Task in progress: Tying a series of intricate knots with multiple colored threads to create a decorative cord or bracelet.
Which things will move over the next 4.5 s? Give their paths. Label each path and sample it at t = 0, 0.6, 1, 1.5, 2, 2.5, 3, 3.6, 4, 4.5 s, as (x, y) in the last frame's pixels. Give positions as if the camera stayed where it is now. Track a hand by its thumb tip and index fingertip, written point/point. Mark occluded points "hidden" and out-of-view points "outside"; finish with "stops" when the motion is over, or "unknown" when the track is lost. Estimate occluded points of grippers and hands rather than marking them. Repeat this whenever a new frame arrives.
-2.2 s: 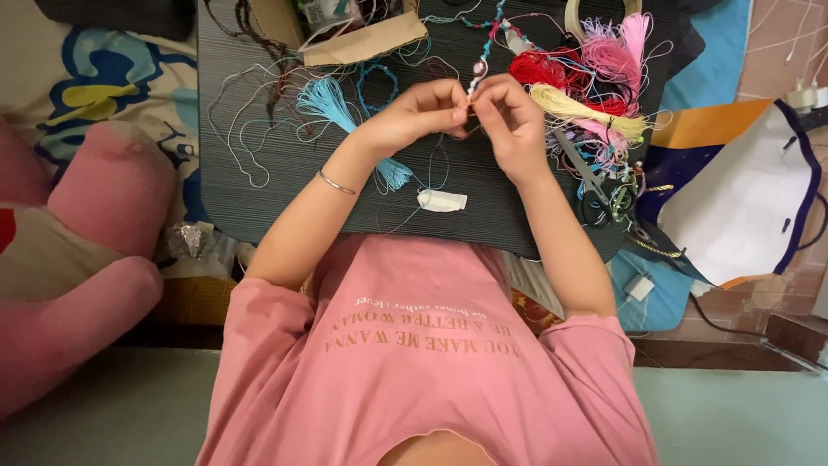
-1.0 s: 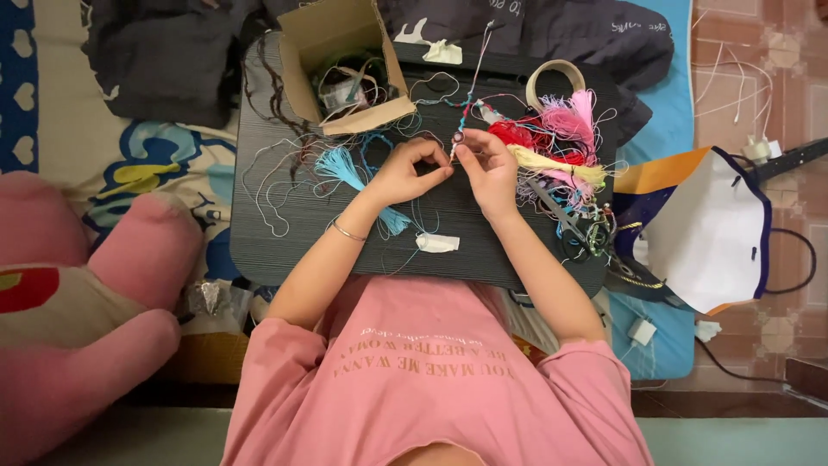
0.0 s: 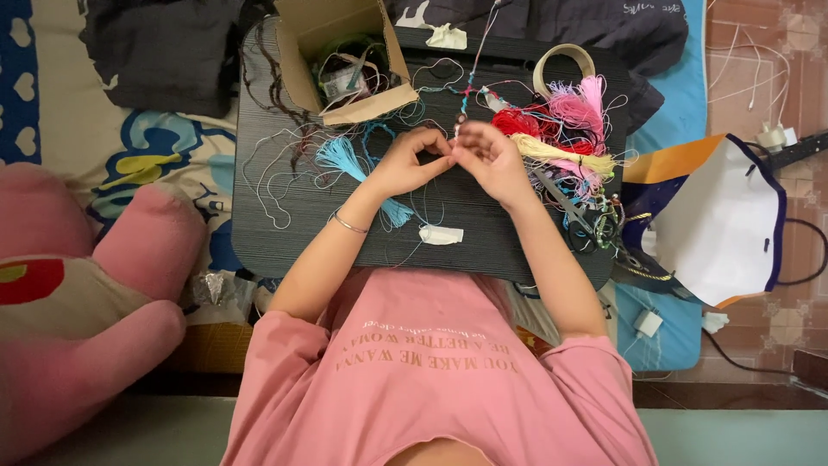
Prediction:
left hand: (453, 163)/(452, 158) (455, 173)/(450, 170) (456, 168)/(454, 161) (455, 156)/(453, 155) (444, 143)/(447, 144) (458, 170)/(453, 170) (465, 180)/(460, 174) (455, 155)/(450, 157) (453, 153)/(449, 161) (457, 164)/(451, 168)
right hand: (453, 147)/(460, 123) (453, 158)/(457, 152) (458, 156)/(460, 156) (453, 157)/(452, 158) (461, 154)/(456, 140) (463, 153)/(460, 149) (456, 158)/(457, 152) (465, 157)/(458, 154) (455, 161)/(453, 152) (476, 181)/(484, 184)

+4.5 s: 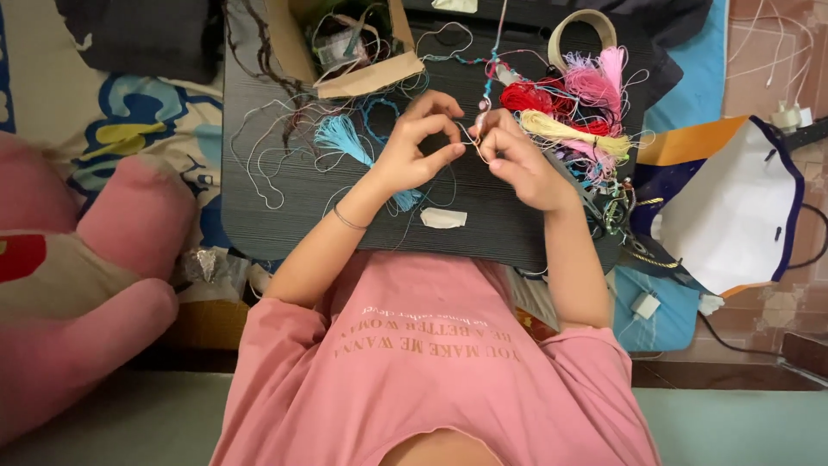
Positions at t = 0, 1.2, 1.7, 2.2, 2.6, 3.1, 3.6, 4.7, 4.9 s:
multicolored knotted cord with bead: (484, 105) (489, 113) (499, 112) (489, 102) (480, 101) stops
left hand: (465, 141)/(458, 145) (472, 160)/(454, 169) (477, 162)/(466, 170) (469, 160)/(457, 169) (461, 159)/(448, 167) (464, 161)/(451, 169) (468, 161)/(453, 170) (469, 166)/(457, 168) (473, 147)/(473, 129)
right hand: (485, 160)/(492, 164) (473, 184)/(502, 186) (552, 170)/(542, 181) (525, 183)/(507, 205) (523, 121)/(516, 124) (483, 135)/(483, 117) (466, 131)/(461, 133) (491, 124)/(489, 132) (484, 128)/(484, 133)

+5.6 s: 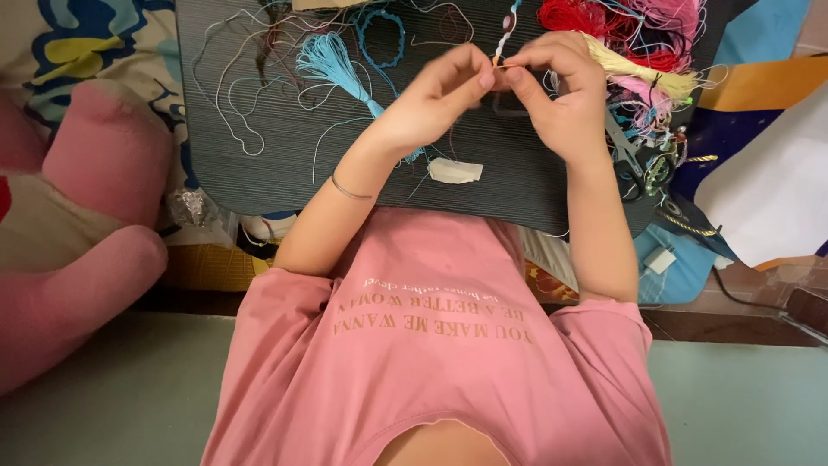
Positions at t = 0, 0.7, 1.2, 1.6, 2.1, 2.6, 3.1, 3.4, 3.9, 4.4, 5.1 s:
left hand: (491, 74)/(486, 86) (491, 92)/(480, 99) (481, 83)/(478, 98) (485, 102)/(479, 104) (480, 103)/(473, 108) (484, 120)/(477, 128) (482, 109)/(476, 112) (479, 103)/(469, 113) (480, 109)/(489, 84) (497, 64)/(502, 72) (490, 92)/(495, 106)
right hand: (506, 66)/(510, 65) (505, 85)/(490, 81) (498, 88)/(498, 93) (513, 145)/(527, 149) (485, 203)/(490, 202) (496, 102)/(487, 98) (525, 61)/(525, 68) (537, 57)/(534, 61) (534, 74)/(531, 82) (512, 79)/(511, 86) (508, 67)/(510, 62)

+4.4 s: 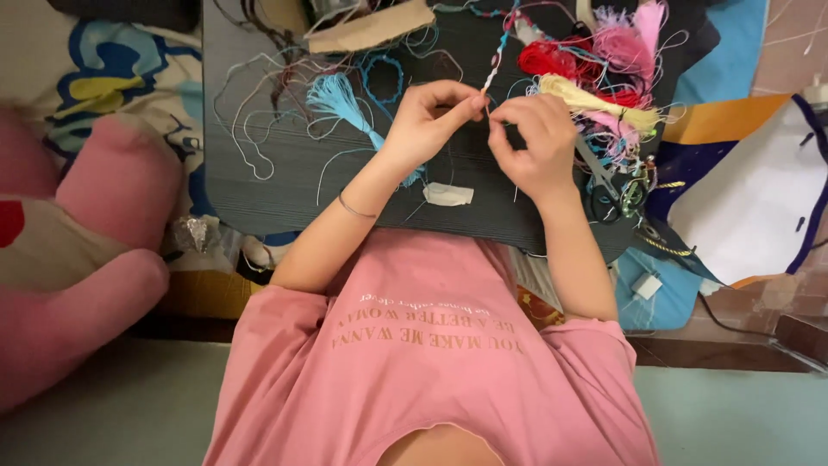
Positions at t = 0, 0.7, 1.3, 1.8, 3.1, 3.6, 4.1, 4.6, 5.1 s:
multicolored knotted cord with bead: (495, 61) (496, 66) (496, 63) (496, 57) (522, 56) (502, 64) (499, 64) (516, 60) (506, 60)
left hand: (483, 101)/(487, 108) (477, 126)/(482, 137) (473, 121)/(478, 131) (476, 117)/(480, 127) (481, 117)/(488, 128) (470, 112)/(470, 121) (466, 122)/(470, 126) (464, 106)/(469, 115) (451, 101)/(461, 113)
right hand: (496, 114)/(495, 120) (493, 105)/(494, 101) (483, 103)/(476, 121) (487, 97)/(476, 103) (518, 95)/(515, 116) (487, 126)/(474, 119) (485, 118)/(477, 111) (504, 104)/(508, 104) (516, 173)/(516, 183)

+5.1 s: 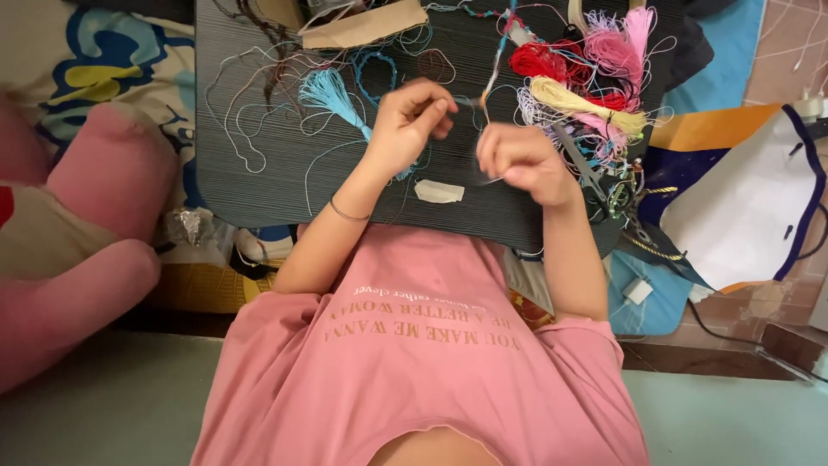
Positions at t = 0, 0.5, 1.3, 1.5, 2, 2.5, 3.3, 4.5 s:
multicolored knotted cord with bead: (497, 62) (477, 56) (482, 59) (485, 57) (480, 54) (479, 57) (476, 48) (479, 47)
left hand: (444, 101)/(453, 113) (460, 137)/(459, 154) (468, 112)/(468, 102) (478, 117)/(475, 102) (463, 103)/(467, 93) (455, 103)/(469, 93) (473, 95)/(476, 96) (452, 78)/(468, 90)
right hand: (502, 171)/(504, 183) (492, 106)/(484, 82) (468, 108)/(467, 114) (477, 108)/(474, 108) (480, 97)/(476, 94) (488, 90)/(484, 91) (481, 94)/(478, 95) (485, 99)/(481, 99)

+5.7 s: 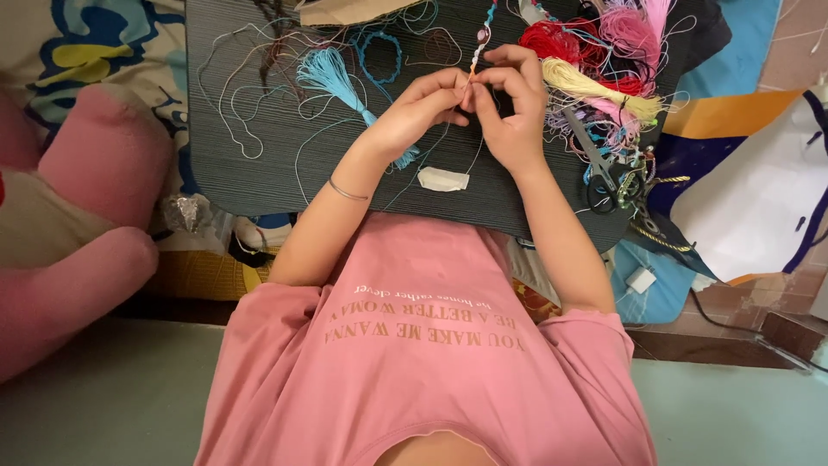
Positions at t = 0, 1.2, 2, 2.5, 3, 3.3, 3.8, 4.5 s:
multicolored knotted cord with bead: (484, 35) (502, 43) (488, 31) (493, 34) (493, 33) (489, 37) (500, 32) (499, 46)
left hand: (467, 90)/(460, 109) (477, 107)/(471, 111) (467, 101)/(470, 118) (469, 106)/(467, 122) (465, 98)/(467, 113) (453, 101)/(454, 114) (486, 91)/(491, 71) (478, 76)/(487, 72)
right hand: (476, 82)/(474, 82) (496, 115)/(497, 118) (475, 171)/(478, 168) (474, 106)/(473, 103) (477, 108)/(474, 99) (503, 78)/(498, 79) (517, 73)/(512, 67) (502, 73)/(499, 67)

